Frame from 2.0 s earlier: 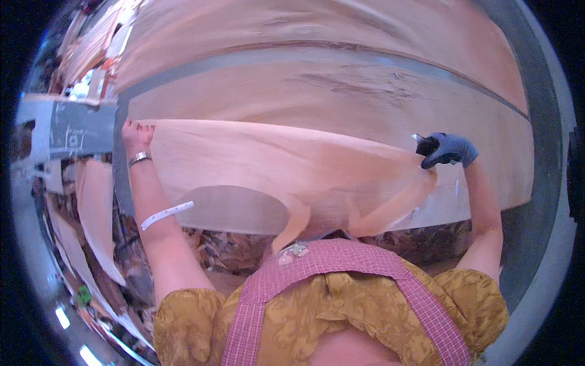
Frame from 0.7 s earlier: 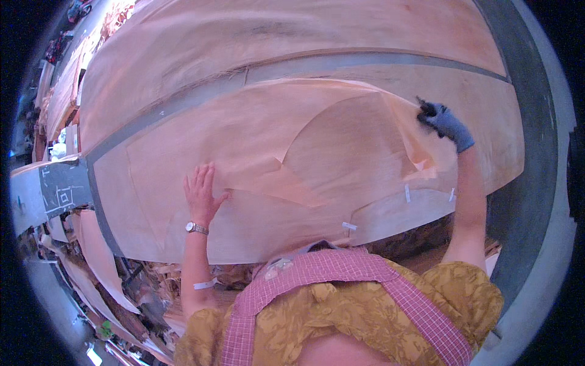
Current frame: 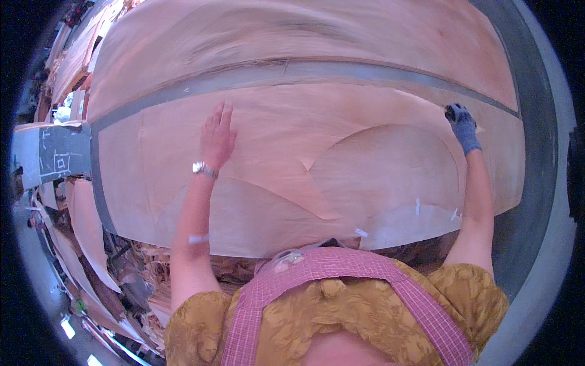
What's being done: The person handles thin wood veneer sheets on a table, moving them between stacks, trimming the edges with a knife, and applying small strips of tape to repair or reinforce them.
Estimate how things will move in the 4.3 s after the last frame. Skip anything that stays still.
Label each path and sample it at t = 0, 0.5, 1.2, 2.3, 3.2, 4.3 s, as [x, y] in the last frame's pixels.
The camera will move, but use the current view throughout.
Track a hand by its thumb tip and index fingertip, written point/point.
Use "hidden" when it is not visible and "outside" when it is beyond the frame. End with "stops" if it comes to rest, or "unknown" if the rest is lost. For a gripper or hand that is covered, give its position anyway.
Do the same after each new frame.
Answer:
irregular veneer piece: [288, 137] [298, 160] [296, 147] [291, 144] stops
small trimming knife: [448, 109] [468, 157] [447, 101] [445, 90] [195, 100] [380, 101]
left hand: [232, 131]/[229, 104] [224, 109]/[225, 102] [210, 110]/[206, 103] [210, 107]/[190, 91] [185, 107]/[178, 100] [225, 119]/[208, 109]
right hand: [449, 113]/[448, 108] [468, 166]/[470, 157] [446, 106]/[448, 101] [438, 96]/[444, 87] [203, 105]/[203, 98] [386, 101]/[385, 100]

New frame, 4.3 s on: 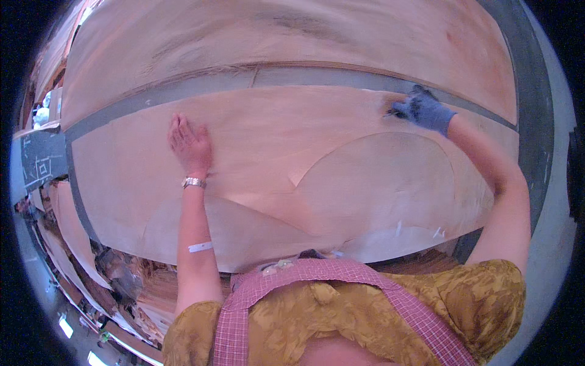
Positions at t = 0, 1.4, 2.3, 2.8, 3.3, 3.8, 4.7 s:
irregular veneer piece: [279, 146] [256, 230] [272, 243] [272, 243] [272, 243] [272, 243] [232, 228]
small trimming knife: [391, 112] [240, 199] [409, 159] [421, 137] [439, 137] [329, 157] [186, 97]
white tape strip: [200, 247] [200, 247] [379, 166] [405, 132] [406, 134] [305, 177] hidden
left hand: [203, 125]/[182, 115] [232, 120]/[206, 102] [253, 114]/[229, 92] [388, 147]/[400, 131] [387, 134]/[397, 119] [300, 188]/[306, 167] [206, 178]/[174, 168]
right hand: [399, 113]/[397, 111] [238, 224]/[232, 218] [386, 176]/[382, 169] [407, 143]/[405, 144] [421, 151]/[419, 147] [312, 171]/[313, 173] [193, 116]/[196, 113]

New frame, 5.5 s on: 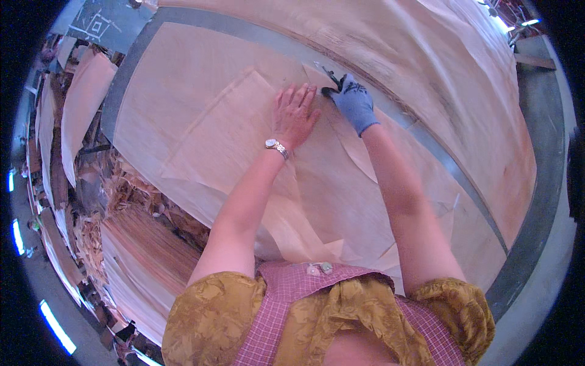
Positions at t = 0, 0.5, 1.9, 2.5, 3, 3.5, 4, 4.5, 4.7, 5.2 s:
irregular veneer piece: [288, 220] [266, 226] [184, 204] [184, 204] [184, 204] [184, 204] [184, 204] [184, 204] hidden hidden
large rectangular veneer sheet: [334, 188] [334, 188] [334, 188] [334, 188] [334, 188] [198, 100] [137, 132] [129, 183] [146, 202] [162, 212]
small trimming knife: [331, 76] [304, 253] [139, 278] [134, 265] [139, 202] [111, 143] [119, 149] [128, 155] [129, 151] [110, 180]
long thin wooden stick: hidden hidden [197, 335] [197, 335] [251, 246] [219, 205] [226, 198] [168, 153] hidden hidden
left hand: [314, 111]/[311, 86] [305, 107]/[304, 85] [180, 229]/[186, 229] [99, 220]/[108, 220] [106, 166]/[112, 169] [185, 39]/[186, 43] [139, 66]/[141, 63] [120, 210]/[122, 208] [126, 220]/[127, 219] [125, 216]/[129, 216]
right hand: [326, 91]/[340, 86] [299, 264]/[306, 252] [137, 274]/[136, 274] [132, 258]/[133, 257] [136, 192]/[140, 208] [106, 146]/[113, 142] [121, 157]/[125, 160] [125, 151]/[131, 156] [125, 148]/[131, 156] [116, 142]/[118, 155]

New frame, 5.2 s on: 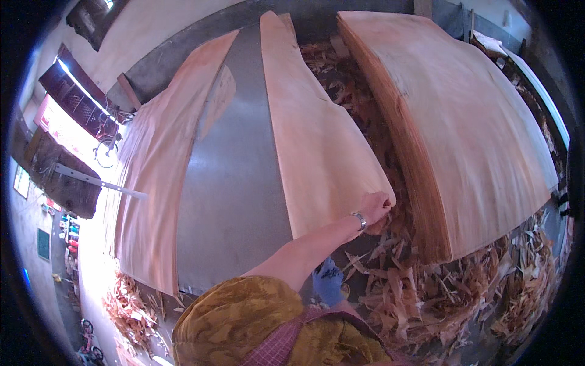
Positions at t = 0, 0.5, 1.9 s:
large rectangular veneer sheet: [315, 142] [340, 129] [500, 126]
small trimming knife: [360, 245] [402, 220] [552, 182]
left hand: [390, 208]/[387, 206] [341, 178]/[337, 173] [454, 216]/[455, 217]
right hand: [315, 265]/[325, 249] [398, 227]/[392, 239] [550, 185]/[549, 185]

